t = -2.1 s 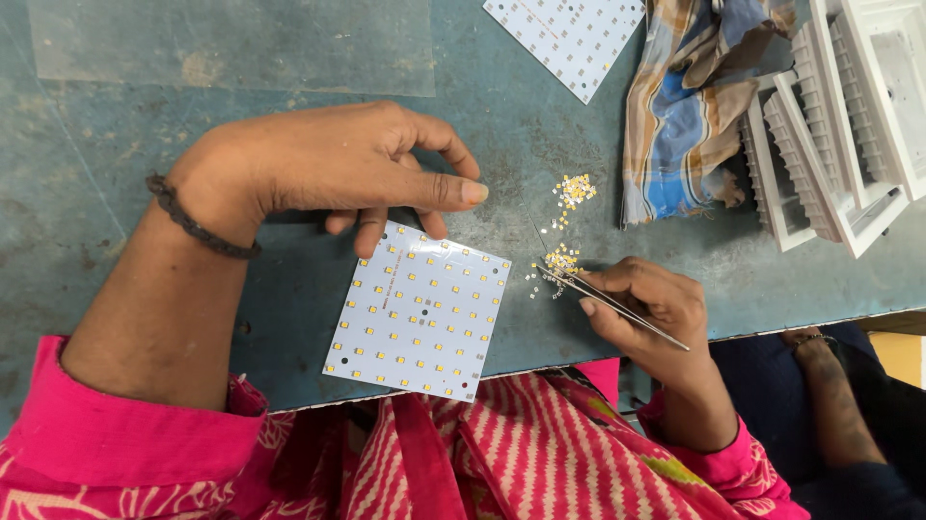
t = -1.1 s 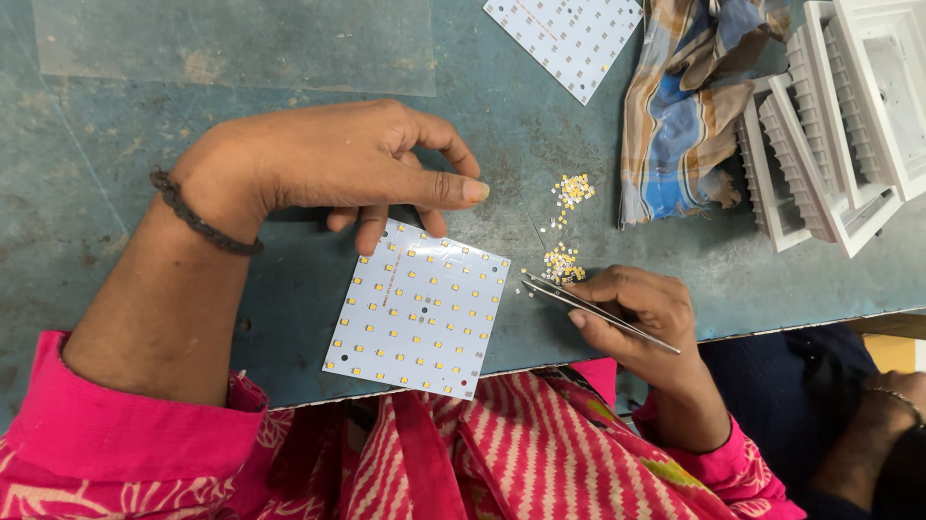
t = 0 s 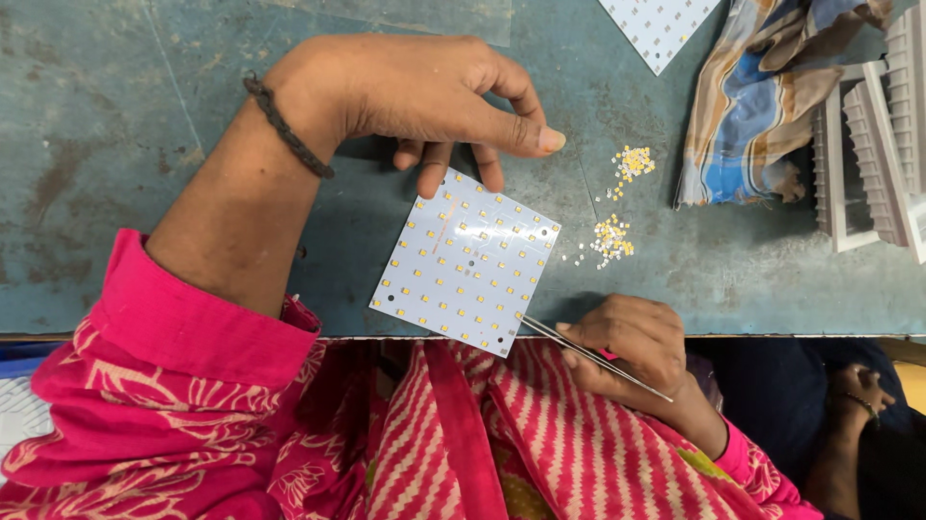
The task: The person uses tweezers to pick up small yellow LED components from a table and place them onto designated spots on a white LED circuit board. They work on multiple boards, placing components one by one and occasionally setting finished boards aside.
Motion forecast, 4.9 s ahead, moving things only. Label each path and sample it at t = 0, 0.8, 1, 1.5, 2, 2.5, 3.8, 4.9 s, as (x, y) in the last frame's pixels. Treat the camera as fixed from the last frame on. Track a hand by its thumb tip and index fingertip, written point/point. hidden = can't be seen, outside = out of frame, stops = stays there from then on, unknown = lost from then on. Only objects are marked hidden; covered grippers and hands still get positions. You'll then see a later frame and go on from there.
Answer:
metal tweezers: (596, 358) (660, 331) (626, 350) (619, 339) (613, 341) (591, 372) (588, 386) (585, 311)
left hand: (548, 150)/(524, 147) (555, 149)/(532, 143) (548, 148)/(530, 143) (550, 147)/(531, 139) (552, 151)/(530, 141) (553, 152)/(528, 143) (547, 145)/(525, 143) (453, 380)/(467, 362)
right hand: (562, 346)/(575, 335) (623, 314)/(638, 310) (594, 337)/(609, 328) (588, 329)/(605, 314) (584, 334)/(596, 317) (557, 358)/(570, 346) (557, 373)/(567, 363) (554, 304)/(548, 294)

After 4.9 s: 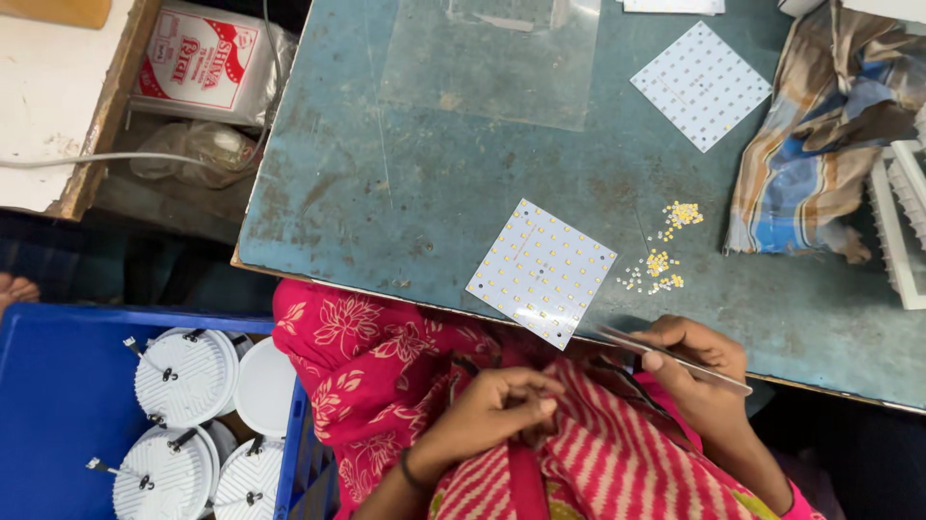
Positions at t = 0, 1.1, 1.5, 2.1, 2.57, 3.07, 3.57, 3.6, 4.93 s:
metal tweezers: (674, 360) (600, 311) (607, 314) (670, 304) (725, 312) (801, 282) (758, 273) (757, 274) (741, 38)
white circuit board filled with yellow LEDs: (541, 273) (541, 273) (541, 273) (544, 281) (496, 226) (364, 203) (278, 211) (294, 213) (262, 206)
left hand: (550, 404)/(563, 394) (516, 356)/(551, 363) (515, 357)/(549, 365) (567, 382)/(572, 363) (493, 302)/(511, 287) (327, 301)/(356, 277) (223, 318)/(253, 296) (229, 318)/(260, 298) (608, 85)/(597, 83)
right hand: (644, 351)/(639, 343) (575, 310)/(578, 291) (586, 313)/(592, 296) (652, 292)/(651, 284) (712, 296)/(706, 288) (787, 273)/(782, 271) (742, 265)/(745, 265) (739, 265)/(742, 265) (711, 35)/(710, 29)

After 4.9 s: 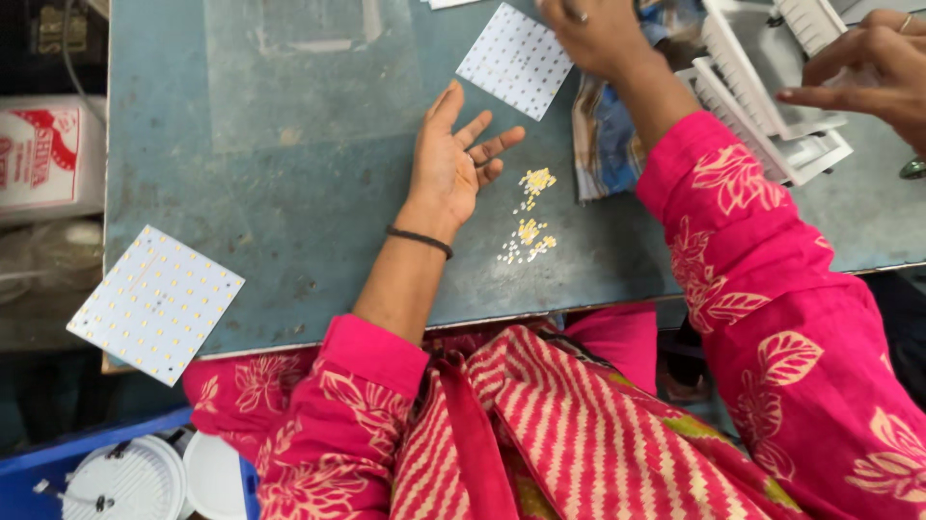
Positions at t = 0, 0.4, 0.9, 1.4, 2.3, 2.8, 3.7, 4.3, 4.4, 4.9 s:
metal tweezers: (573, 12) (555, 8) (532, 3) (511, 6) (653, 188) (552, 291) (557, 229) (574, 277) stops
white circuit board with bare pads: (517, 61) (546, 43) (509, 42) (470, 52) (378, 266) (363, 282) (357, 280) (419, 242) stops
left hand: (451, 84)/(453, 82) (459, 81)/(472, 82) (433, 49)/(436, 50) (412, 79)/(413, 57) (307, 265)/(321, 236) (297, 278)/(313, 245) (322, 258)/(340, 229) (409, 194)/(436, 189) (410, 186)/(428, 195) (409, 177)/(420, 201)
right hand: (547, 14)/(545, 9) outside outside (501, 10)/outside (669, 182)/(642, 165) (530, 330)/(526, 282) (554, 266)/(563, 191) (565, 287)/(565, 220) (571, 286)/(560, 224) (560, 276)/(556, 242)

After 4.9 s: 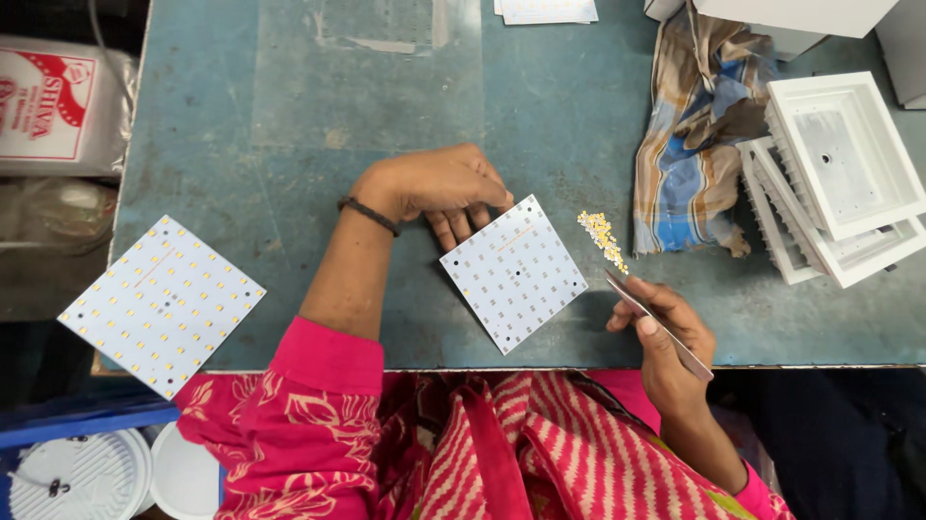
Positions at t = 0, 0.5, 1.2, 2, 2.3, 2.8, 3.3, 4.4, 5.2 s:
metal tweezers: (658, 325) (661, 335) (634, 359) (533, 346) (532, 345) (531, 344) (529, 343) (559, 402) (643, 321)
white circuit board with bare pads: (514, 274) (511, 269) (492, 269) stops
left hand: (506, 203)/(505, 227) (513, 201)/(516, 226) (523, 160)/(507, 178) (528, 168)/(528, 171) (530, 170)/(529, 176) (529, 176)/(527, 176) (528, 183)/(530, 183) (514, 170)/(514, 173) (499, 184)/(510, 178)
right hand: (644, 320)/(636, 284) (646, 331)/(645, 297) (613, 354)/(630, 351) (516, 333)/(525, 329) (514, 332)/(526, 330) (513, 332)/(526, 328) (510, 331)/(524, 329) (542, 386)/(556, 385) (627, 302)/(635, 303)

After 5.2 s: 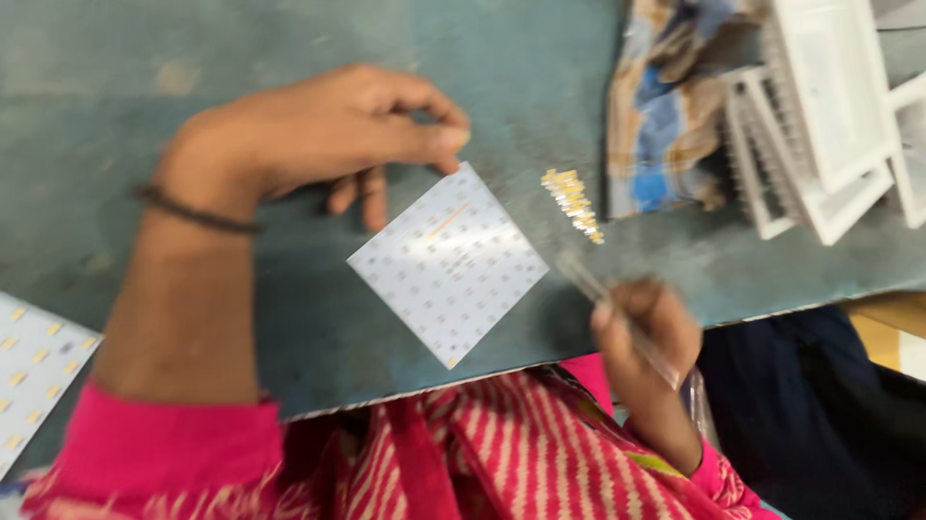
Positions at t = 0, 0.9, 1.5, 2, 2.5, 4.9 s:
metal tweezers: (619, 321) (703, 260) outside (913, 101) (652, 374) hidden
blue and brown checked cloth: (673, 108) (673, 108) (693, 41) (664, 69) stops
left hand: (449, 152)/(463, 137) (480, 140)/(484, 136) (475, 147)/(476, 148) (459, 139)/(452, 150) (447, 132)/(446, 136) (444, 83)/(450, 71)
right hand: (601, 298)/(610, 298) (677, 262)/(681, 239) (780, 15)/(791, 3) (866, 118)/(893, 42) (669, 380)/(641, 363) unknown

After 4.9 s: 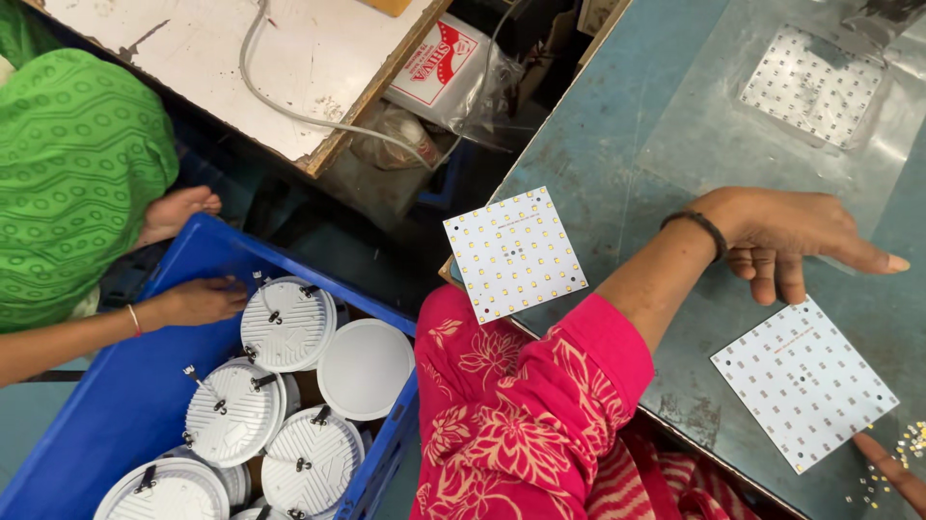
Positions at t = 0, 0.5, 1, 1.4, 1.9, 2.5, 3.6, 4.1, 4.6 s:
metal tweezers: hidden outside outside outside (921, 519) outside outside outside outside
white circuit board with bare pads: (805, 381) (805, 381) (798, 358) stops
left hand: (893, 272)/(846, 261) (887, 260)/(840, 259) (905, 280)/(865, 282) (895, 300)/(855, 307) (893, 303)/(856, 311) (886, 312)/(853, 314) (897, 316)/(864, 312) (884, 313)/(860, 315) (880, 313)/(856, 313)

